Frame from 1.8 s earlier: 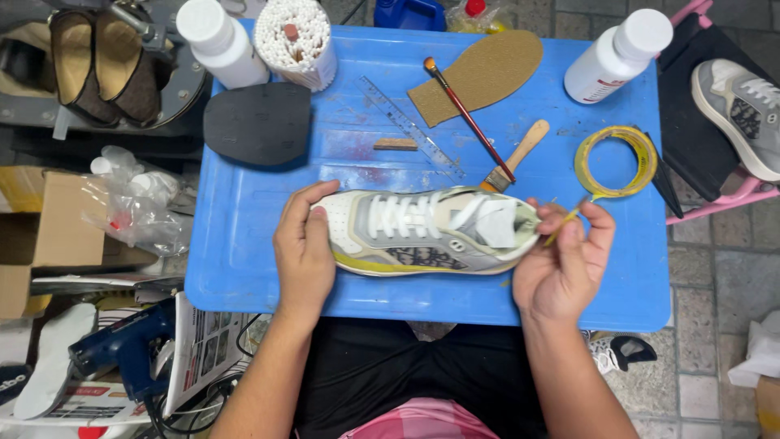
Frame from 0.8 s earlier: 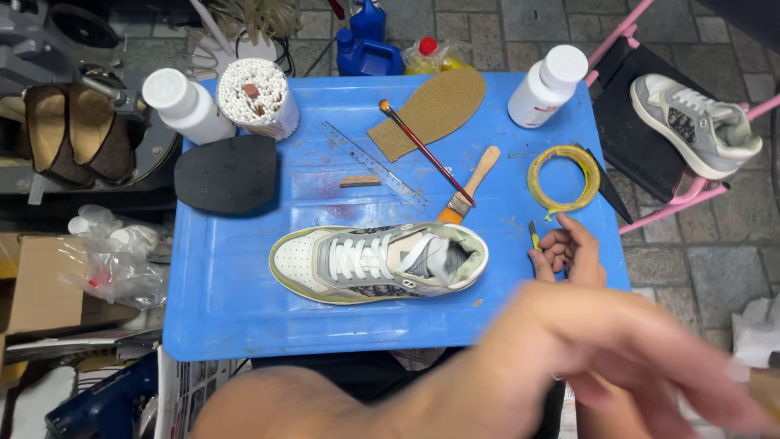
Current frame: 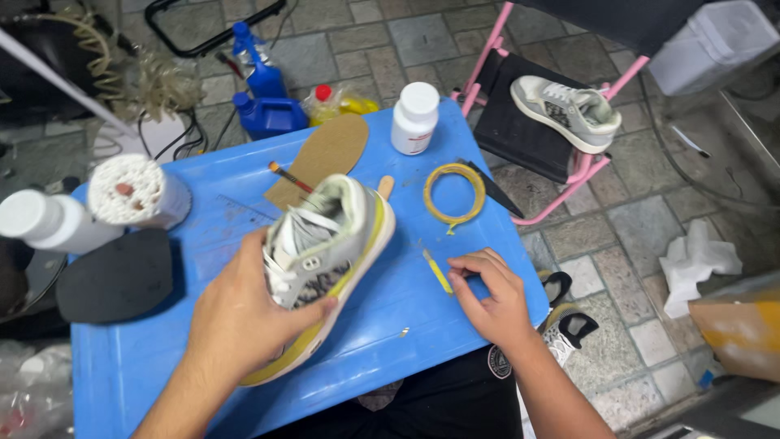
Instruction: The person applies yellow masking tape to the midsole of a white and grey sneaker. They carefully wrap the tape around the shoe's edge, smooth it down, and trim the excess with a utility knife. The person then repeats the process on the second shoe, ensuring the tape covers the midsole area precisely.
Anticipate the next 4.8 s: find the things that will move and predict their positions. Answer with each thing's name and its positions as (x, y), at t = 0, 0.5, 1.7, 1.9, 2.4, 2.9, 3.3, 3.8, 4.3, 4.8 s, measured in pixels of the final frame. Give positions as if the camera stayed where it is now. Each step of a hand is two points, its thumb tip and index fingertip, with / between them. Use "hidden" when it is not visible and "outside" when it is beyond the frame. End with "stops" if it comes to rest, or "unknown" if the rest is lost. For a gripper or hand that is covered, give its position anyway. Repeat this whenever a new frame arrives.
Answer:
white and grey sneaker with yellow tape all around: (317, 271) (270, 213) (337, 199) (331, 219) (317, 165) (328, 164) (289, 176) stops
white and grey sneaker with brown sole: (564, 112) (564, 112) (637, 211) (558, 308) (377, 406) (368, 385) (322, 383) (298, 378) (283, 359) (282, 353)
roll of yellow masking tape: (455, 194) (455, 194) (455, 194) (455, 194) (455, 194) (455, 194) (455, 194) (455, 194) (455, 194) (444, 243)
left hand: (335, 301)/(274, 229) (295, 201)/(215, 200) (367, 208)/(299, 128) (351, 236)/(300, 142) (299, 204)/(319, 128) (311, 200)/(327, 121) (326, 424)/(325, 310) (314, 390)/(297, 329) (334, 371)/(297, 292) (331, 352)/(299, 284)
right hand: (452, 276)/(455, 262) (524, 141)/(535, 119) (656, 274)/(685, 274) (620, 345)/(658, 335) (460, 398)/(484, 365) (444, 393)/(463, 351) (389, 399)/(415, 332) (375, 365)/(389, 275) (374, 337)/(389, 265) (465, 259)/(456, 229)

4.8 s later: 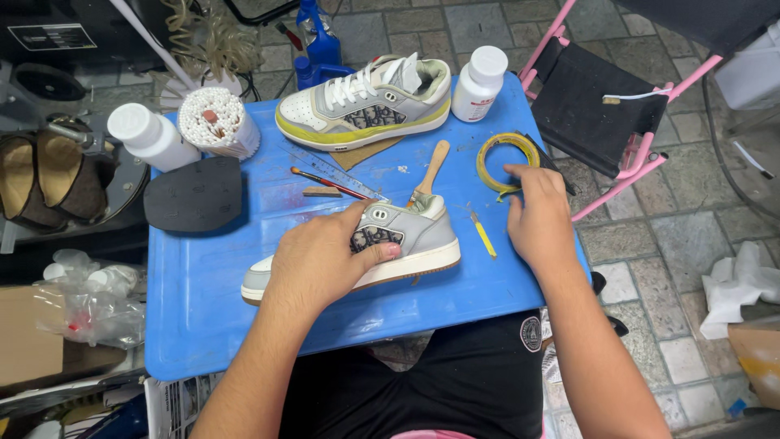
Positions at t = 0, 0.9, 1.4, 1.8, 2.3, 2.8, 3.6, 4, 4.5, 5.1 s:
white and grey sneaker with brown sole: (360, 250) (367, 261) (354, 254) (374, 266) (362, 262) stops
roll of yellow masking tape: (508, 162) (477, 200) (489, 214) (478, 219) (459, 207) (460, 214) (476, 186) (465, 188) (464, 187) (474, 209)
left hand: (399, 255)/(369, 203) (405, 280)/(385, 204) (350, 234)/(340, 217) (341, 283)/(349, 264) (339, 311)/(342, 286) (436, 252)/(417, 221) (470, 205)/(455, 176) (463, 185)/(453, 178) (474, 179)/(461, 171) (483, 205)/(466, 181)
right hand: (512, 200)/(509, 169) (477, 219)/(502, 184) (498, 232)/(530, 198) (480, 226)/(509, 202) (451, 213)/(481, 182) (453, 225)/(489, 201) (490, 212)/(520, 182) (478, 209)/(502, 171) (470, 207)/(493, 171) (486, 238)/(503, 194)

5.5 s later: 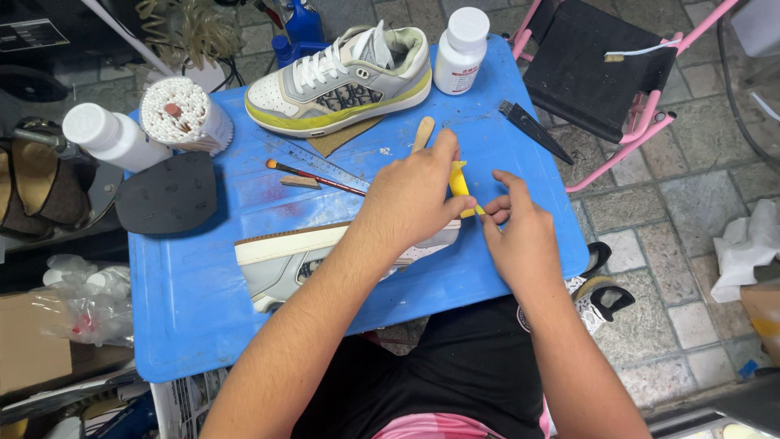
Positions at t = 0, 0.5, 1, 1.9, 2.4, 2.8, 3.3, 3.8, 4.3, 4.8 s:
roll of yellow masking tape: (458, 187) (463, 183) (467, 186) (467, 186) (468, 181) (467, 181) (472, 178) (469, 183) (457, 194) (461, 195)
small yellow utility knife: (479, 210) (503, 189) (485, 181) (491, 183) (519, 196) (516, 196) stops
small scrap of yellow tape: hidden hidden hidden hidden (466, 147) (471, 154) (535, 145) (641, 267) stops
left hand: (473, 207)/(449, 157) (476, 207)/(452, 148) (478, 205)/(458, 159) (473, 211)/(457, 163) (480, 212)/(455, 147) (478, 216)/(463, 150) (483, 217)/(470, 134) (481, 227)/(471, 138) (468, 227)/(468, 151) (472, 228)/(475, 132)
right hand: (481, 219)/(495, 174) (517, 202)/(531, 170) (483, 181)/(484, 158) (487, 176)/(495, 154) (517, 197)/(521, 180) (475, 161)/(498, 133) (539, 151)/(551, 121) (560, 195)/(581, 186) (449, 387)/(427, 368) (450, 404)/(440, 387)

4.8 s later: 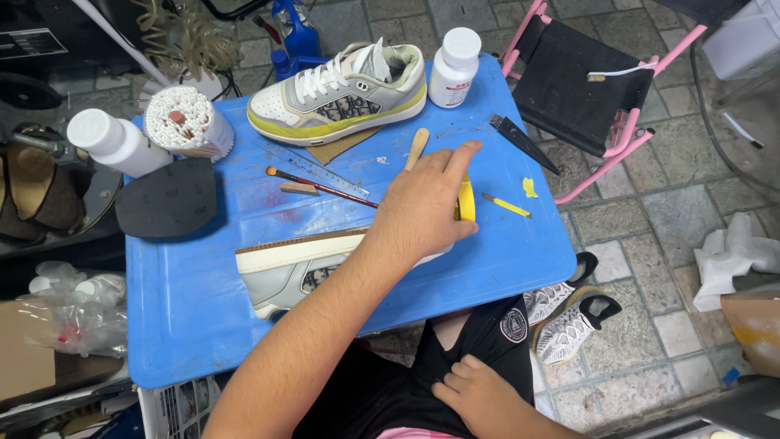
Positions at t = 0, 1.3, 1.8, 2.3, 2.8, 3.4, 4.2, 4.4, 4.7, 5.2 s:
roll of yellow masking tape: (463, 201) (459, 228) (451, 240) (468, 277) (464, 268) (472, 280) (482, 287) (478, 284) (472, 276) (473, 270)
left hand: (473, 233)/(477, 142) (425, 244)/(413, 219) (407, 245)/(367, 222) (384, 295)/(344, 284) (373, 261)/(338, 253) (398, 275)/(382, 275) (409, 301)/(402, 265) (451, 346)/(409, 286) (424, 301)/(407, 286) (406, 279)/(401, 261)
right hand: (449, 408)/(439, 391) (464, 276)/(477, 252) (455, 296)/(479, 270) (439, 318)/(459, 277) (452, 306)/(461, 274) (446, 281)/(472, 275) (445, 296)/(477, 293) (441, 293)/(477, 289) (431, 280)/(465, 270) (432, 273)/(465, 269)

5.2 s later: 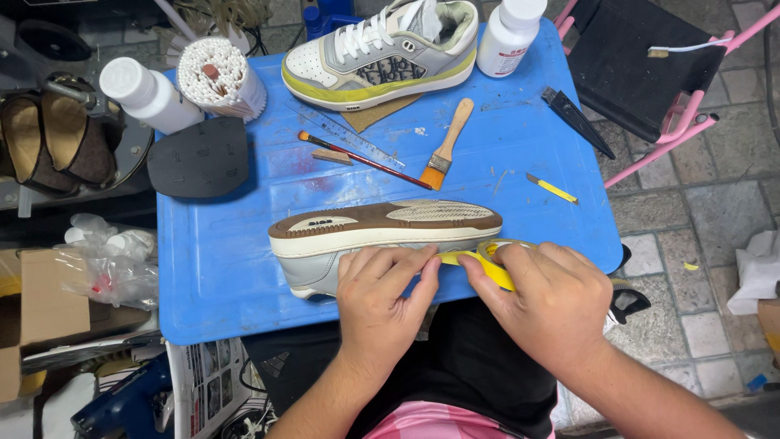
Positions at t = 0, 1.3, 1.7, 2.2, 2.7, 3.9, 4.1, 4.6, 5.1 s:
roll of yellow masking tape: (509, 263) (513, 256) (527, 254) (519, 255) (514, 256) hidden hidden hidden hidden
left hand: (436, 267)/(432, 248) (436, 256)/(428, 261) (440, 256)/(431, 261) (438, 250)/(425, 265) (438, 247)/(426, 263) (436, 247)/(423, 264) (436, 245)/(423, 263) (436, 246)/(413, 277) (433, 249)/(428, 212)
right hand: (465, 263)/(500, 262) (464, 260)/(497, 263) (467, 258)/(496, 260) (462, 247)/(499, 252) (461, 247)/(495, 247) (457, 246)/(491, 244) (459, 246)/(489, 242) (457, 243)/(473, 221) (458, 243)/(478, 225)

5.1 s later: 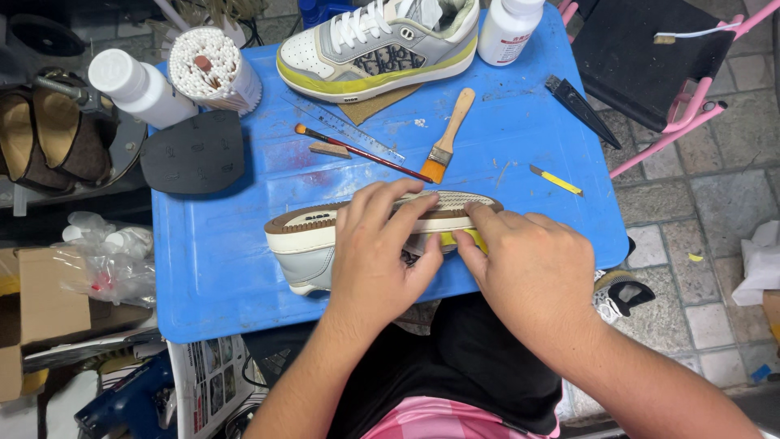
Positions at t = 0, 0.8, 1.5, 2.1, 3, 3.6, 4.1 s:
white and grey sneaker with brown sole: (380, 235) (379, 230) (377, 231) (377, 230) (378, 229) (379, 232) (393, 273)
roll of yellow masking tape: hidden (521, 241) (540, 235) (539, 230) (533, 233) (535, 216) (563, 246)
wide wooden brush with orange bristles: (448, 135) (448, 135) (448, 135) (448, 135) (448, 135) (465, 138) (461, 153)
left hand: (432, 242)/(427, 205) (430, 223)/(438, 187) (429, 224)/(437, 192) (430, 225)/(437, 193) (445, 218)/(441, 189) (453, 216)/(467, 173) (430, 276)/(461, 192)
right hand: (458, 236)/(478, 217) (486, 284)/(469, 251) (489, 270)/(469, 227) (490, 267)/(465, 224) (487, 259)/(468, 216) (513, 258)/(491, 226) (531, 317)/(505, 269)

